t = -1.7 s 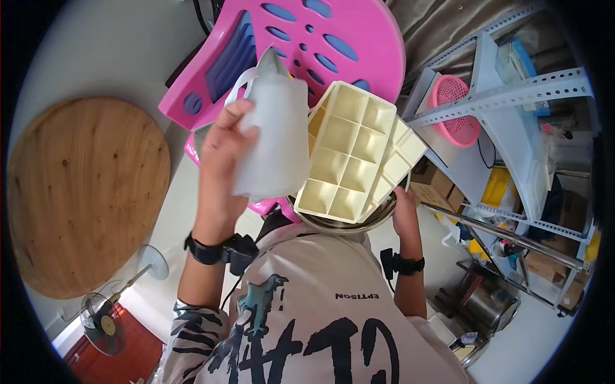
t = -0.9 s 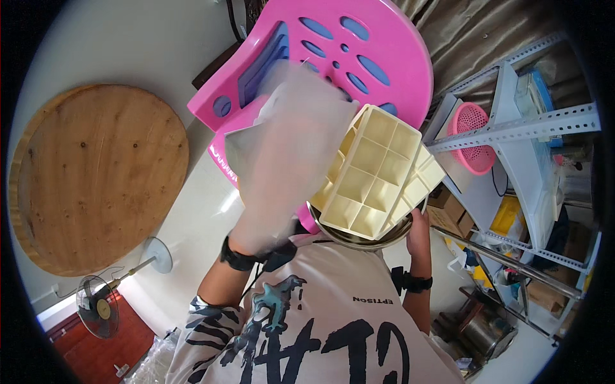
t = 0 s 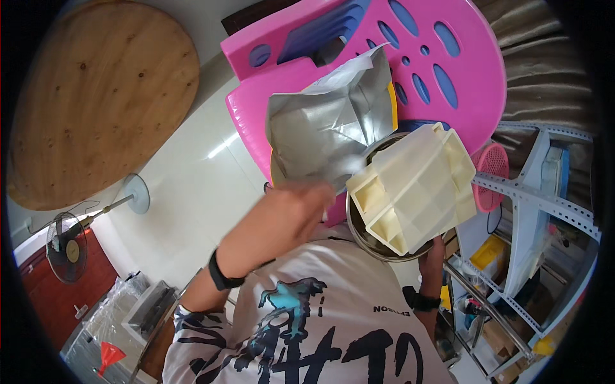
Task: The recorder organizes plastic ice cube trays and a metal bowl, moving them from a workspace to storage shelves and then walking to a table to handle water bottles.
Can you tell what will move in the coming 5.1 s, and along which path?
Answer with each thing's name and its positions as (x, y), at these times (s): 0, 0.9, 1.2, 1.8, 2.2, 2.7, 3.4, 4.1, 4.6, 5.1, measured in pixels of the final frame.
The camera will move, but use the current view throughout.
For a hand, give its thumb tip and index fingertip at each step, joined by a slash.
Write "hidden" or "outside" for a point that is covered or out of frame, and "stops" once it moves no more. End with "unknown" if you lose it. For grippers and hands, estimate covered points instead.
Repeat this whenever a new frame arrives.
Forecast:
translucent plastic lid: (415, 187) (390, 212) (396, 203) (400, 158) stops
stack of translucent plastic lids: hidden hidden hidden (343, 101) (400, 204) (417, 212) (419, 222) (426, 217) (426, 224) (445, 204)
cream ice cube tray: (413, 190) (416, 207) (416, 202) (455, 166) stops
cream ice cube tray: (359, 184) (344, 203) (346, 203) (368, 194) (368, 194) (368, 194) (368, 194) (368, 194) hidden hidden
cream ice cube tray: (461, 192) (457, 208) (458, 208) (469, 209) stops
metal bowl: (399, 204) (388, 205) (388, 202) (397, 219) stops
left hand: (320, 210)/(333, 201) (276, 154)/(285, 144) (283, 147)/(286, 145) (303, 128)/(312, 101) (405, 218)/(405, 171) (428, 209)/(430, 192) (435, 207)/(433, 203) (415, 209)/(421, 184) (417, 223)/(404, 177) (416, 214)/(408, 187)
right hand: (436, 229)/(427, 221) (422, 242)/(416, 235) (426, 235)/(419, 228) (448, 231)/(458, 223) (467, 236)/(485, 230) (459, 203)/(462, 187) (438, 230)/(451, 209) (455, 220)/(465, 213) (456, 204)/(464, 208) (479, 201)/(467, 198)

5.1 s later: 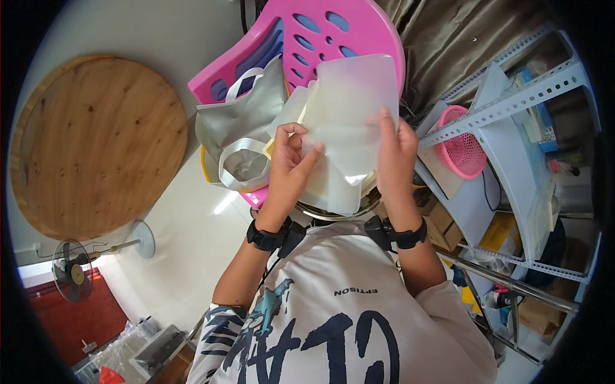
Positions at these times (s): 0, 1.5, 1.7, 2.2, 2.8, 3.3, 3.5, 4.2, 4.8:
stack of translucent plastic lids: (348, 130) (337, 149) (328, 147) (307, 150) (295, 153) (325, 147) (319, 148) (321, 145) (320, 155)
left hand: (322, 148)/(302, 125) (314, 142)/(317, 134) (299, 142)/(308, 126) (258, 145)/(277, 127) (257, 143)/(277, 126) (282, 141)/(296, 124) (286, 141)/(294, 123) (300, 145)/(306, 139) (300, 149)/(307, 133)
right hand: (384, 113)/(372, 118) (374, 139)/(379, 127) (371, 141)/(372, 130) (377, 135)/(371, 138) (382, 141)/(395, 133) (363, 147)/(368, 152) (386, 133)/(386, 135) (400, 124)/(406, 92) (345, 128)/(347, 106)

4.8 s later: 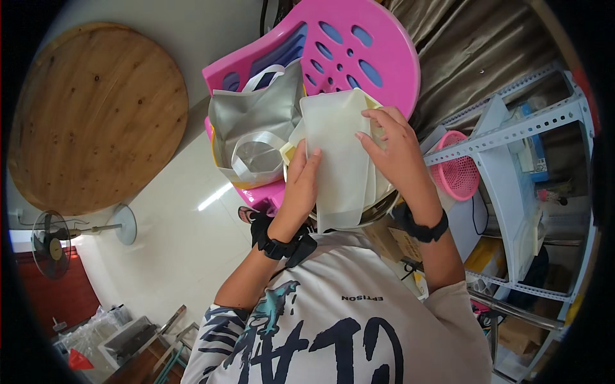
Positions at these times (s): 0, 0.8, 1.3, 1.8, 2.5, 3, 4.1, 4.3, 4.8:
stack of translucent plastic lids: (336, 156) (338, 157) (341, 152) (338, 153) (337, 148) (337, 136) (338, 149) stops
left hand: (319, 148)/(325, 135) (322, 147)/(328, 134) (316, 140)/(329, 134) (324, 151)/(327, 138) (322, 146)/(321, 133) (300, 137)/(325, 135) (322, 139)/(323, 125) (321, 141)/(324, 133) (326, 143)/(322, 129)
right hand: (364, 134)/(368, 115) (362, 114)/(367, 111) (357, 91)/(362, 88) (377, 108)/(382, 102) (462, 111)/(463, 105) (325, 187)/(321, 173) (366, 130)/(369, 132) (370, 131)/(374, 133) (378, 157)/(390, 142)

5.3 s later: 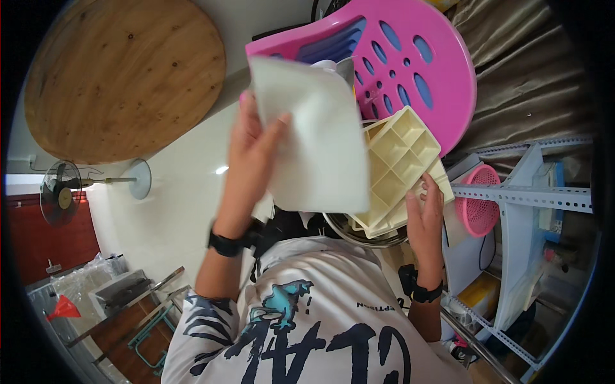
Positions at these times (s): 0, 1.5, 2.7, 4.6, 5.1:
cream ice cube tray: (389, 165) (389, 165) (389, 165) (384, 165) (258, 110)
left hand: (286, 114)/(278, 88) (271, 136)/(269, 132) (281, 152)/(279, 152) (355, 160)/(377, 120) (251, 87)/(262, 89)
right hand: (411, 195)/(427, 175) (403, 196)/(423, 179) (401, 203)/(421, 185) (411, 201)/(412, 192) (414, 192)/(411, 185)

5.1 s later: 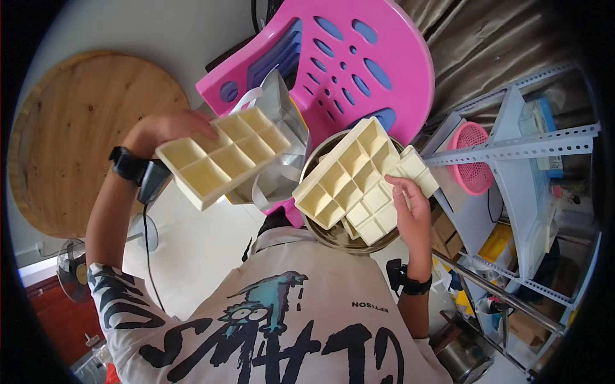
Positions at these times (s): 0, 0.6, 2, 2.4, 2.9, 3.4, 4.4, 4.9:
cream ice cube tray: (223, 156) (267, 129) (294, 131) stops
cream ice cube tray: (346, 173) (346, 173) (349, 177) (271, 89) (270, 164) (257, 151) (250, 153) (257, 146)
cream ice cube tray: (390, 197) (393, 194) (395, 195) (394, 199) (395, 197) (395, 193) (391, 185) (395, 184)
left hand: (207, 138)/(219, 134) (257, 156)/(256, 144) (344, 161)/(337, 139) (246, 83)/(247, 60) (257, 146)/(261, 144) (238, 152)/(237, 150) (233, 167)/(231, 164) (260, 158)/(254, 159)
right hand: (396, 189)/(392, 181) (391, 192)/(392, 182) (387, 192)/(390, 182) (396, 195)/(395, 186) (389, 193)/(392, 183) (386, 191)/(390, 181) (376, 187)/(384, 174) (372, 182)/(380, 170)

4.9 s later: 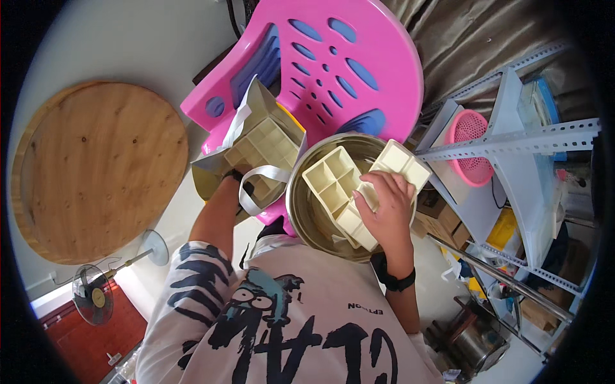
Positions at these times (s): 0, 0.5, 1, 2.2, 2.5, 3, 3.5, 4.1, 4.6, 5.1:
cream ice cube tray: (382, 195) (384, 196) (379, 197) (252, 160) (261, 160) (238, 159) (271, 144) (270, 147) (269, 144) (274, 137)
cream ice cube tray: (336, 187) (336, 187) (332, 174) (345, 196) (345, 197) (345, 196) (342, 193) (341, 195) (340, 193) (345, 190)
left hand: (253, 169)/(247, 171) (356, 202)/(344, 178) (371, 222)/(366, 197) (259, 164)/(251, 155) (268, 153)/(258, 148) (237, 158)/(229, 150) (271, 150)/(269, 152) (268, 159)/(266, 165) (277, 168)/(271, 164) (276, 156)/(276, 135)
right hand: (360, 193)/(367, 180) (392, 193)/(395, 188) (406, 208)/(410, 195) (406, 198)/(407, 184) (407, 199)/(408, 185) (405, 195)/(407, 181) stops

